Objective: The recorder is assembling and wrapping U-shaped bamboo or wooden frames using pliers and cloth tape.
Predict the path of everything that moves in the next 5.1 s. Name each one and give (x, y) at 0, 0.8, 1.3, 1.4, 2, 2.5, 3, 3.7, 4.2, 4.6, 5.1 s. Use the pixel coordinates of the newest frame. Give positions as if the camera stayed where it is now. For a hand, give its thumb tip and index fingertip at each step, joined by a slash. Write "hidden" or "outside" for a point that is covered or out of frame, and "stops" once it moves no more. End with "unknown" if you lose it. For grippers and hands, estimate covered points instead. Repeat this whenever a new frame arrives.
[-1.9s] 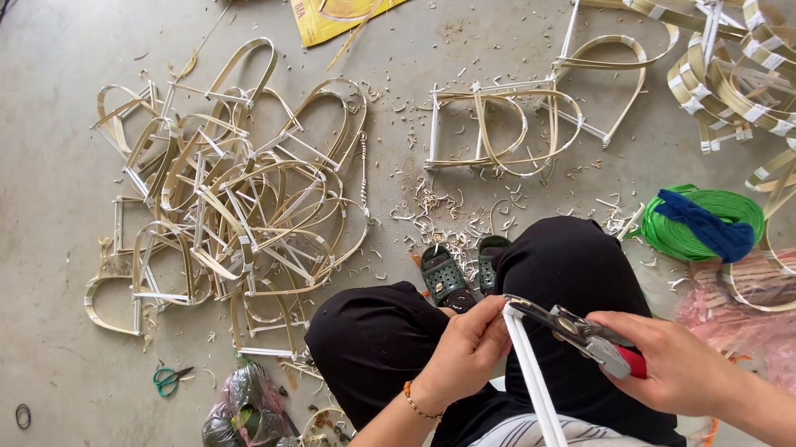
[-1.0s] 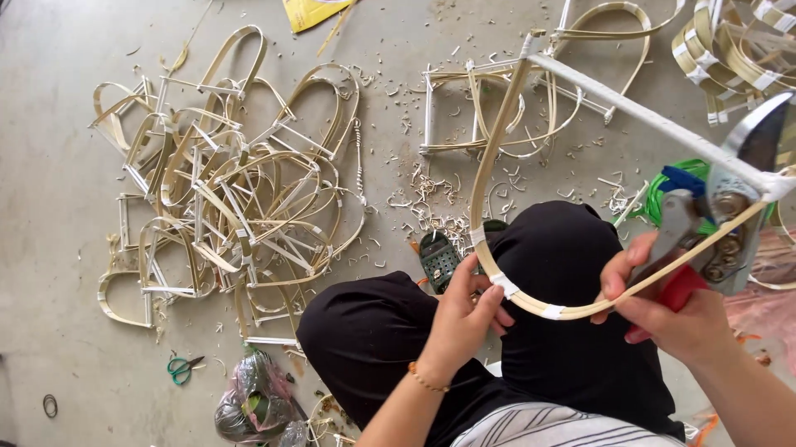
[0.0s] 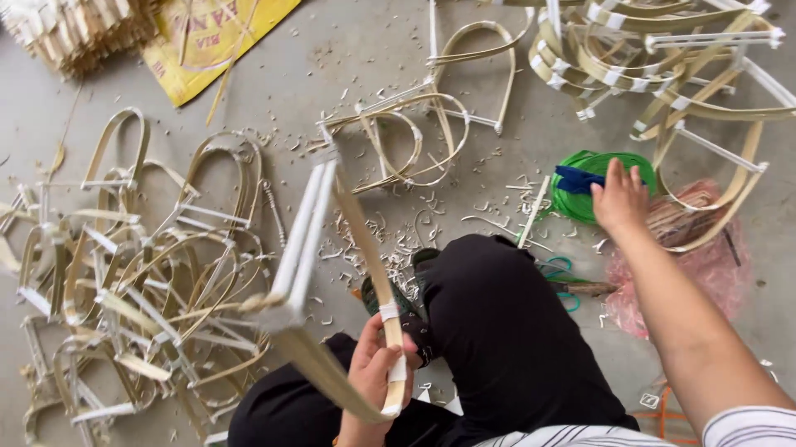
blue cloth: (580, 180) (289, 344) (290, 393) (275, 412) (367, 361) (354, 385) (340, 276) (330, 382) (356, 358) (421, 378) (450, 316)
U-shaped bamboo frame: (336, 298) (431, 251) (443, 252) (440, 254) (471, 219) (471, 240) (459, 251) (429, 265) (446, 331) (424, 274) (397, 207)
left hand: (396, 347)/(392, 312) (405, 362)/(407, 317) (413, 357)/(413, 307) (410, 358)/(411, 309) (339, 373)/(358, 320) (424, 344)/(430, 319) (420, 355)/(421, 310) (420, 330)/(425, 319) (414, 339)/(415, 332) (297, 336)/(276, 308) (341, 351)/(330, 306)
right hand: (592, 184)/(616, 158) (395, 242)/(410, 235) (392, 280)/(399, 263) (395, 305)/(389, 252) (443, 258)/(435, 244) (425, 310)/(437, 291) (404, 215)/(417, 203) (405, 303)/(402, 291) (402, 304)/(401, 295) (512, 221)/(454, 222) (488, 234)/(474, 226)

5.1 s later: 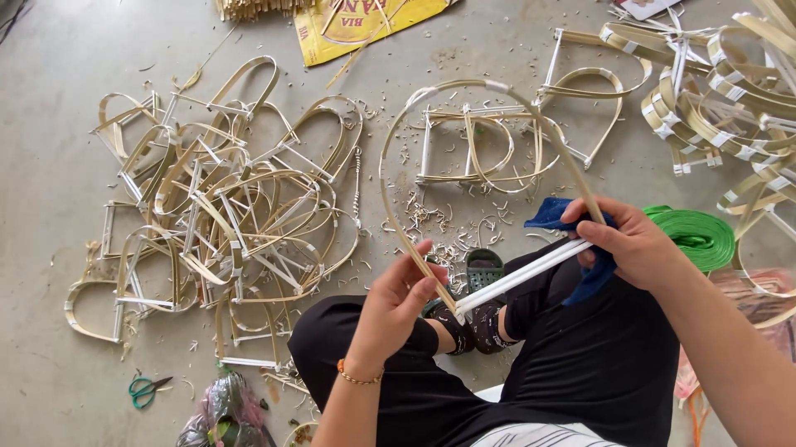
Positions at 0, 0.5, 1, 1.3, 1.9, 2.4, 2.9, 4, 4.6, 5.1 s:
blue cloth: (578, 242) (721, 240) (696, 227) (699, 238) (699, 238) (699, 238) (699, 238) (660, 227) (500, 190) (475, 296)
U-shaped bamboo frame: (491, 192) (317, 246) (264, 221) stops
U-shaped bamboo frame: (505, 149) (505, 149) (505, 149) (505, 149) (595, 130) (477, 280) (527, 237) (463, 260) (509, 269) (497, 256)
left hand: (429, 278)/(426, 242) (343, 255)/(343, 243) (406, 265)/(399, 255) (423, 269)/(413, 255) (432, 265)/(425, 252) (467, 278)/(483, 269) (423, 309)/(409, 279) (465, 320)/(468, 313) (474, 329)/(482, 290) (446, 314)/(444, 292)
right hand: (584, 227)/(569, 220) (717, 234)/(726, 210) (668, 254)/(701, 221) (510, 211)/(517, 185) (655, 158)/(639, 170) (590, 376)/(572, 371) (552, 284)/(535, 263) (659, 224)/(668, 219) (504, 198)/(523, 183) (474, 308)/(475, 294)

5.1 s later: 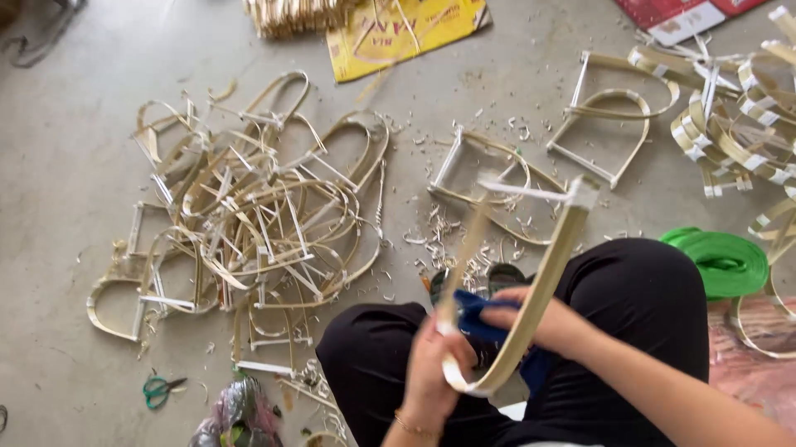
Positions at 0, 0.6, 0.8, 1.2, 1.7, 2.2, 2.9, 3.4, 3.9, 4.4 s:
blue cloth: (488, 319) (529, 257) (512, 274) (500, 277) (494, 280) (488, 287) (477, 279) (531, 298) (561, 378) (700, 257)
U-shaped bamboo frame: (512, 279) (548, 291) (552, 309) (548, 301) (517, 301) (479, 339) (489, 325) (469, 248) (488, 302) (410, 335)
left hand: (457, 335)/(456, 312) (436, 359)/(432, 308) (491, 357)/(503, 331) (484, 354)/(491, 336) (490, 352)/(499, 332) (475, 337)/(485, 311) (477, 331)/(488, 309) (370, 284)/(391, 257) (404, 263)/(416, 266) (434, 292)/(444, 270)
right hand: (486, 331)/(488, 317) (545, 275)/(532, 271) (512, 285)/(509, 286) (489, 267)/(498, 258) (485, 296)/(494, 263) (486, 288)/(483, 267) (480, 282)/(497, 281) (528, 275)/(530, 269) (556, 378)/(553, 345) (697, 253)/(695, 246)

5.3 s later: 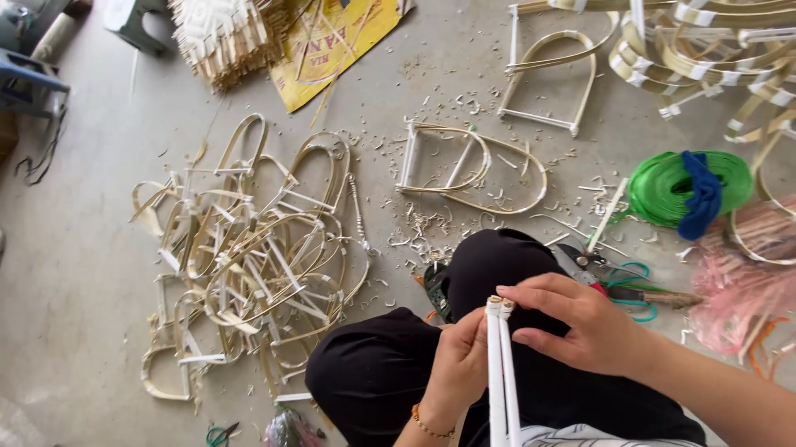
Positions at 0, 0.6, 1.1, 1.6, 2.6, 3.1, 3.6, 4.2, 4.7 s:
red-handled pruning shears: (587, 267) (587, 267) (654, 246) (610, 338) (563, 337) (604, 214) (579, 258) stops
U-shaped bamboo frame: (500, 372) (426, 372) (486, 381) (517, 386) (533, 373) (248, 280) (278, 263) stops
U-shaped bamboo frame: (444, 159) (444, 159) (444, 159) (444, 159) (444, 159) (444, 159) (444, 159) (452, 173) (364, 203)
left hand: (493, 319)/(511, 311) (470, 313)/(481, 299) (485, 313)/(501, 296) (474, 352)/(489, 329) (463, 363)/(477, 346) (207, 346)/(202, 351) (445, 288)/(438, 277) (435, 286)/(429, 277) (395, 221)/(402, 199)
right hand: (519, 334)/(505, 287) (596, 301)/(637, 255) (642, 282)/(629, 271) (637, 413)/(610, 366) (592, 377)/(558, 326) (613, 244)/(622, 218) (531, 218)/(528, 193) (501, 198)/(506, 199) (452, 252)/(450, 209)

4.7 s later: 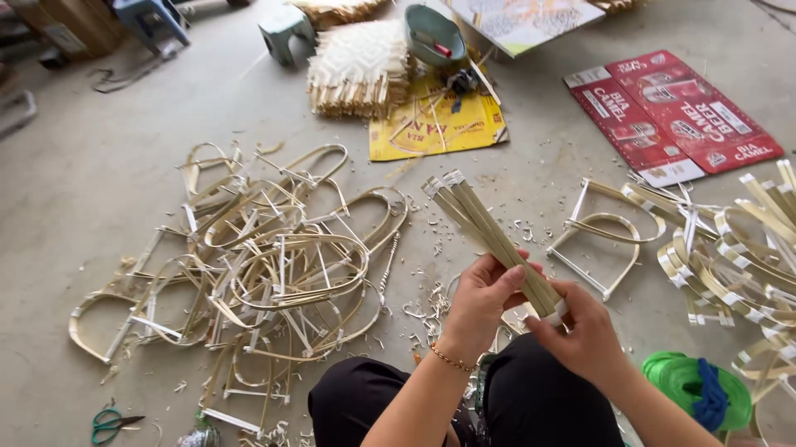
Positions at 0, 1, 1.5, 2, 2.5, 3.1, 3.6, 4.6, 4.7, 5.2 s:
red-handled pruning shears: (574, 415) (574, 415) (574, 415) (574, 415) (574, 415) (574, 415) (598, 427) outside outside (577, 434)
U-shaped bamboo frame: (491, 242) (486, 377) (501, 422) (488, 430) (535, 442) (508, 396) (534, 392) (541, 435) (542, 437) (533, 442)
left hand: (516, 265)/(525, 254) (398, 366)/(428, 379) (422, 355)/(429, 339) (435, 351)/(438, 326) (538, 380)/(550, 355) (488, 380)/(505, 375) (505, 377)/(521, 357) (510, 404)/(521, 395) (510, 407)/(521, 396) (507, 406)/(517, 408)
right hand: (528, 320)/(539, 287) (586, 345)/(549, 349) outside outside (545, 434)/(523, 426) outside/(604, 435) (590, 443)/outside outside/(578, 425) outside/(577, 420) outside/(573, 418)

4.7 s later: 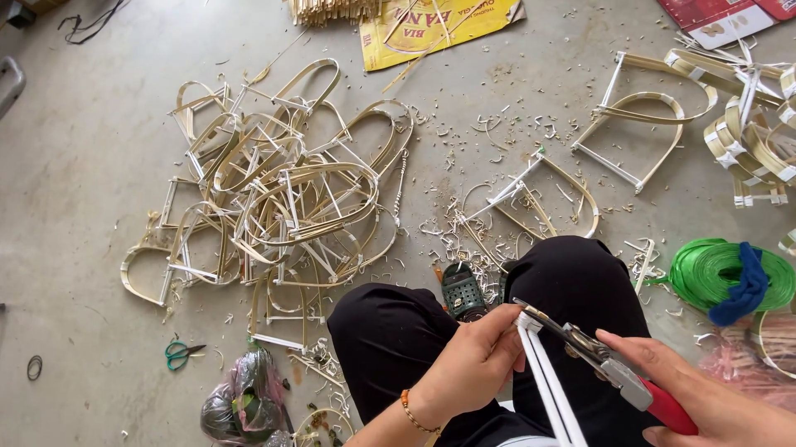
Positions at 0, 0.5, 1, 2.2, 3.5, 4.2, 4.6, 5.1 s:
red-handled pruning shears: (612, 368) (598, 352) (684, 303) hidden hidden hidden hidden hidden
blue cloth: (743, 284) (743, 284) (743, 284) (743, 284) (508, 227) (497, 235) (516, 258) (503, 242)
U-shaped bamboo frame: (547, 385) (540, 386) (499, 377) (580, 353) (507, 290) (498, 279) (485, 281) (477, 282)
left hand: (520, 337)/(533, 323) (518, 333)/(530, 334) (503, 298)/(514, 294) (574, 299)/(590, 293) (474, 339)/(480, 309) (477, 343)/(490, 317) (470, 344)/(483, 316) (470, 336)/(480, 320)
right hand: (647, 436)/(599, 332) (630, 402)/(594, 332) (663, 361)/(650, 310) (576, 288)/(593, 263) (522, 231)/(520, 231) (496, 245)/(502, 245) (500, 240)/(499, 250) (489, 253)/(498, 237)

